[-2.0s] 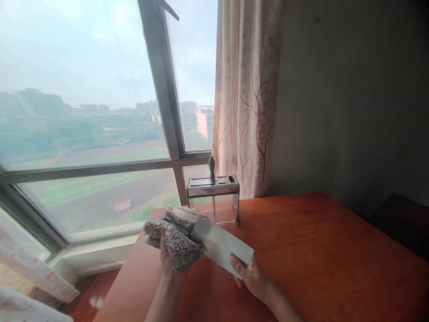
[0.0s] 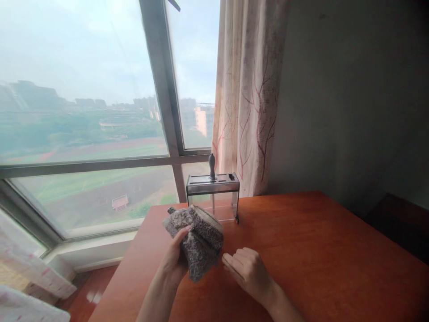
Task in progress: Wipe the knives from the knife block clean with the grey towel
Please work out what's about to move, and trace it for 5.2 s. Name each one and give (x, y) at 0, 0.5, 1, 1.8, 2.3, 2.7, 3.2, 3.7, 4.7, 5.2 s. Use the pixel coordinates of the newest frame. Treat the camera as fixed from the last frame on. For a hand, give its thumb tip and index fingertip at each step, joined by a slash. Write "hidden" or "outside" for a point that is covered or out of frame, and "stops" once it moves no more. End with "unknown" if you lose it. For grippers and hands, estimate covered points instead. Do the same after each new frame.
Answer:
grey fluffy towel: (196, 240) (190, 238) (172, 237) (189, 235) (168, 233) (159, 230) (160, 239) (199, 243) (211, 247) (190, 241)
cleaver with black handle: (200, 235) (206, 240) (205, 240) (209, 239) (209, 240) (205, 244) (203, 243) (214, 232) (210, 218) (208, 235)
left hand: (193, 228)/(196, 227) (189, 227)/(188, 225) (167, 229)/(171, 218) (189, 225)/(190, 220) (170, 223)/(169, 220) (165, 225)/(155, 223) (143, 230)/(159, 215) (201, 232)/(206, 231) (211, 235)/(218, 235) (191, 227)/(199, 227)
right hand: (227, 263)/(225, 262) (224, 268)/(230, 277) (229, 258)/(229, 274) (227, 265)/(230, 274) (232, 255)/(228, 268) (229, 263)/(232, 272) (230, 255)/(226, 270) (225, 261)/(225, 270) (229, 255)/(233, 288) (225, 263)/(232, 298)

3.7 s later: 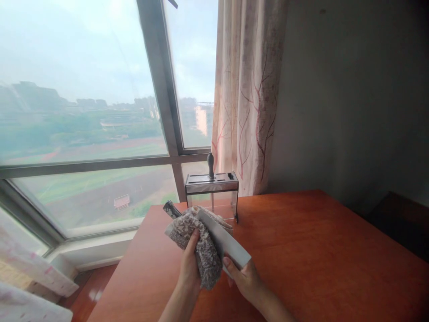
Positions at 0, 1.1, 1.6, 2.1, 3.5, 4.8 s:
grey fluffy towel: (198, 242) (209, 247) (189, 241) (209, 246) (217, 249) (208, 249)
cleaver with black handle: (213, 232) (209, 217) (207, 234) (211, 213) (224, 190) (197, 165)
left hand: (200, 231)/(205, 231) (210, 234)/(217, 234) (190, 227)/(198, 227) (213, 238)/(213, 233) (223, 243)/(220, 236) (205, 231)/(207, 229)
right hand: (224, 260)/(224, 269) (227, 255)/(232, 287) (223, 262)/(231, 297) (227, 266)/(229, 287) (220, 145)/(222, 134) (186, 135)/(191, 121)

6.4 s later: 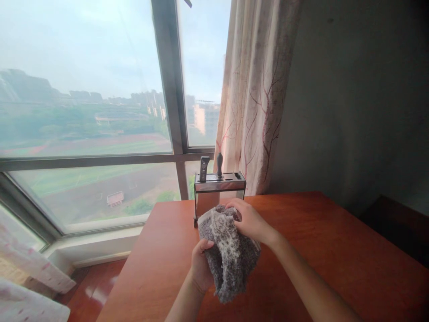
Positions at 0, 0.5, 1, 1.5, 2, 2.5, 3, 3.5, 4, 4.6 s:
grey fluffy towel: (229, 250) (228, 249) (225, 252) (228, 253) (229, 253) (229, 253) (227, 248) (229, 254) (227, 242) (222, 239)
honing steel with black handle: (219, 182) (219, 182) (219, 182) (219, 182) (219, 182) (219, 182) (219, 182) (219, 182) (219, 182) (215, 164)
left hand: (214, 243)/(227, 235) (213, 236)/(227, 231) (205, 225)/(220, 225) (210, 228)/(226, 229) (213, 231)/(227, 226) (211, 232)/(226, 230) (209, 232)/(222, 225) (215, 243)/(224, 229) (211, 237)/(222, 229) (209, 234)/(220, 225)
right hand: (232, 219)/(225, 211) (229, 214)/(226, 207) (221, 222)/(216, 211) (226, 217)/(231, 214) (228, 219)/(234, 216) (230, 221)/(240, 220) (232, 207)/(232, 203) (205, 231)/(203, 215) (218, 165)/(221, 156) (221, 134)/(223, 125)

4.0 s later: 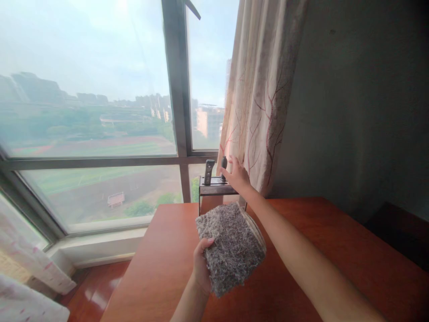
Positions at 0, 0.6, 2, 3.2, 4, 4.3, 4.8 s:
grey fluffy towel: (231, 246) (226, 243) (221, 239) (206, 233) (196, 236) stops
honing steel with black handle: (223, 185) (226, 167) (234, 227) (209, 243) (206, 250) stops
left hand: (215, 241)/(226, 233) (214, 237)/(224, 229) (210, 237)/(215, 225) (203, 228)/(206, 218) (186, 228)/(196, 217) (192, 230)/(202, 224) (193, 228)/(197, 219)
right hand: (223, 169)/(226, 159) (226, 138)/(228, 130) (270, 225)/(276, 221) (231, 261)/(227, 267) (227, 264)/(222, 271) (230, 259)/(223, 276) (224, 267)/(219, 271)

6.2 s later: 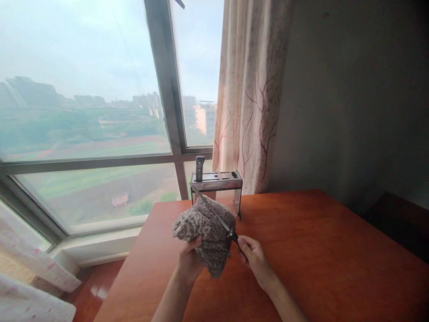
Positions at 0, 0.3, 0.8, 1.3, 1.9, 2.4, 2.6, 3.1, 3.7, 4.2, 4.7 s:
grey fluffy towel: (206, 233) (209, 235) (204, 232) (185, 229) (198, 231) (206, 232) (208, 233) (198, 230) (206, 232) (178, 226) (171, 228)
honing steel with black handle: (223, 224) (217, 227) (213, 232) (209, 241) (214, 232) (217, 228) (217, 229) (213, 232) (217, 232) (215, 237) (220, 232)
left hand: (202, 237)/(204, 229) (214, 239)/(217, 235) (213, 228)/(204, 220) (195, 223)/(190, 216) (201, 225)/(201, 221) (216, 235)/(211, 230) (219, 232)/(214, 226) (209, 229)/(202, 222) (217, 231)/(209, 225) (189, 220)/(180, 216) (181, 219)/(175, 217)
right hand: (239, 238)/(238, 251) (233, 243)/(232, 257) (227, 252)/(223, 250) (230, 254)/(220, 258) (234, 251)/(228, 238) (239, 241)/(227, 244) (233, 246)/(226, 240) (231, 249)/(222, 245) (233, 245)/(225, 251) (237, 250)/(228, 250) (243, 244)/(241, 239)

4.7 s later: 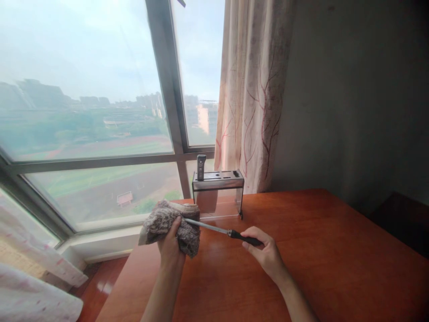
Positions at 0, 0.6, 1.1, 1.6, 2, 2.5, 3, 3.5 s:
grey fluffy towel: (173, 226) (184, 224) (191, 228) (191, 228) (190, 228) (173, 228) (178, 226) (185, 225)
honing steel with black handle: (221, 231) (240, 228) (243, 229) (240, 230) (242, 230) (223, 231) (229, 226) (229, 224)
left hand: (183, 218)/(177, 216) (198, 226)/(188, 222) (198, 227)/(195, 224) (197, 226)/(193, 222) (196, 228)/(193, 225) (175, 221)/(178, 214) (179, 220)/(182, 212) (184, 221)/(186, 212)
right hand: (244, 243)/(242, 238) (276, 222)/(269, 227) (279, 221)/(274, 230) (276, 223)/(271, 229) (276, 221)/(273, 231) (254, 233)/(249, 231) (261, 230)/(256, 227) (265, 229)/(259, 227)

